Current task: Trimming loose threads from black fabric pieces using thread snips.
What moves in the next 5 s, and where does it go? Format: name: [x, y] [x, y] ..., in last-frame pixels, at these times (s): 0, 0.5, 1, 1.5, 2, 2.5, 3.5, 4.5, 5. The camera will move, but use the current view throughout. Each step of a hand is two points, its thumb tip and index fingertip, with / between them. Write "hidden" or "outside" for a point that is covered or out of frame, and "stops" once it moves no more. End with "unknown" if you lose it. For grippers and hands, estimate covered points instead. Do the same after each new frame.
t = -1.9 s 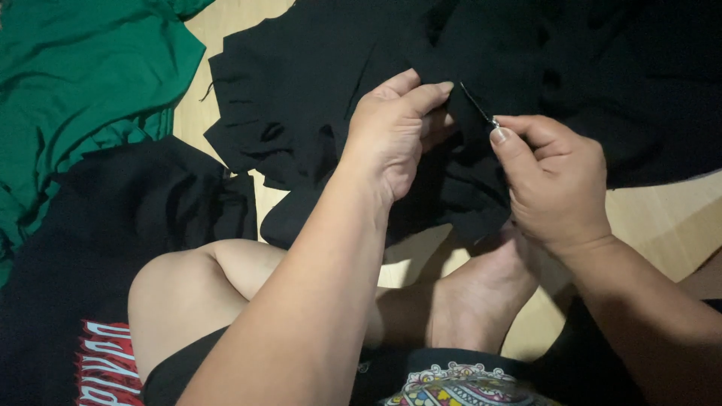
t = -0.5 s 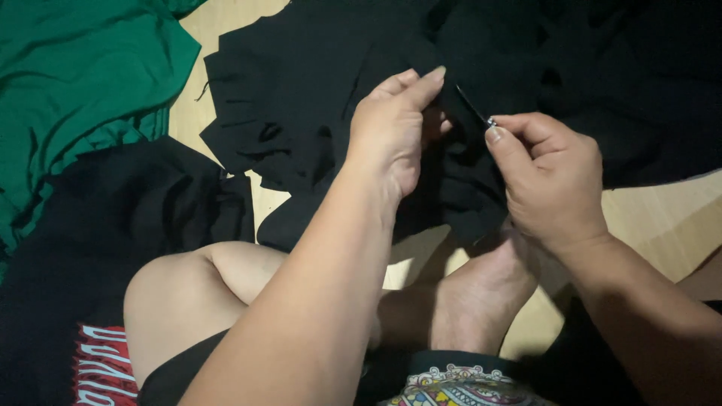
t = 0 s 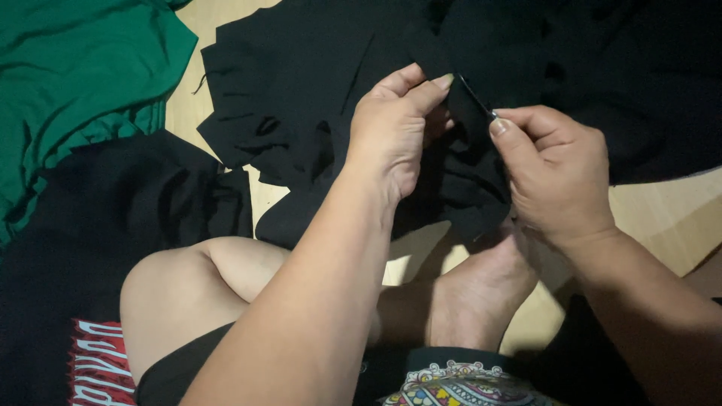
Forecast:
black thread snips: [492, 114] [491, 118] [487, 107] [524, 95] [491, 120] [488, 107] [485, 102] stops
left hand: [451, 78]/[434, 68] [447, 78]/[426, 60] [438, 57]/[438, 69] [425, 58]/[422, 69] [426, 66]/[414, 74] [446, 81]/[420, 69] [454, 85]/[436, 69] [437, 64]/[427, 62] [439, 61]/[426, 61]
right hand: [497, 123]/[488, 117] [495, 126]/[487, 121] [493, 116]/[487, 110] [527, 97]/[511, 107] [494, 128]/[487, 119] [494, 117]/[485, 106] [491, 110]/[483, 105] [486, 105]/[481, 102] [484, 109]/[481, 106]

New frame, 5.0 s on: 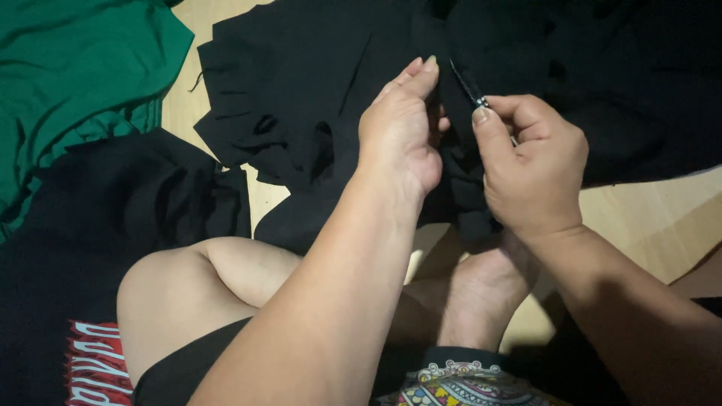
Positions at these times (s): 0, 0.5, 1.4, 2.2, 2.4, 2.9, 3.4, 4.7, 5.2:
black thread snips: [479, 101] [481, 102] [481, 102] [495, 76] [497, 78] [503, 84] [507, 76] [515, 66] [518, 78]
black fabric garment: [467, 108] [467, 108] [465, 109] [475, 93] [479, 96] [483, 98] [484, 97] stops
left hand: [438, 61]/[425, 60] [440, 65]/[429, 65] [442, 27]/[441, 40] [424, 1]/[428, 10] [445, 18]/[446, 6] [448, 30]/[442, 15] [464, 37]/[457, 13] [470, 19]/[457, 4] [466, 11]/[459, 13]
right hand: [484, 110]/[481, 106] [485, 110]/[481, 107] [483, 106]/[480, 111] [498, 90]/[494, 74] [500, 88]/[497, 76] [509, 91]/[499, 85] [513, 86]/[505, 81] [518, 74]/[511, 71] [520, 87]/[513, 83]

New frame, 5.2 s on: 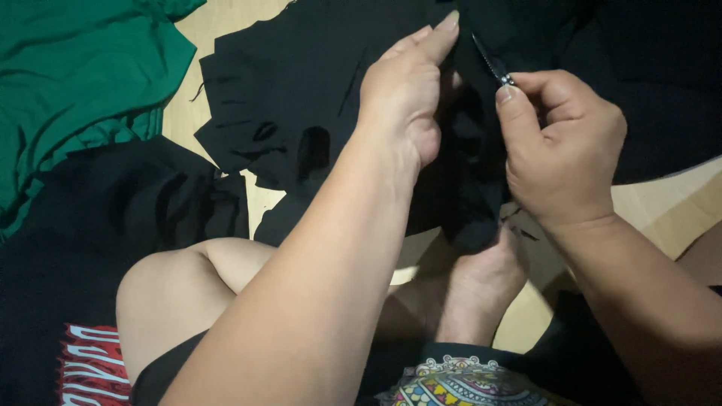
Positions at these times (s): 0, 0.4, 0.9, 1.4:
black thread snips: [505, 80] [507, 74] [508, 82] [531, 67]
black fabric garment: [479, 101] [483, 101] [482, 103] [465, 102]
left hand: [456, 19]/[449, 23] [468, 33]/[451, 26] [472, 45]/[460, 20] [392, 48]/[371, 26]
right hand: [507, 88]/[501, 85] [511, 80]/[505, 78] [511, 87]/[503, 86] [540, 66]/[510, 80]

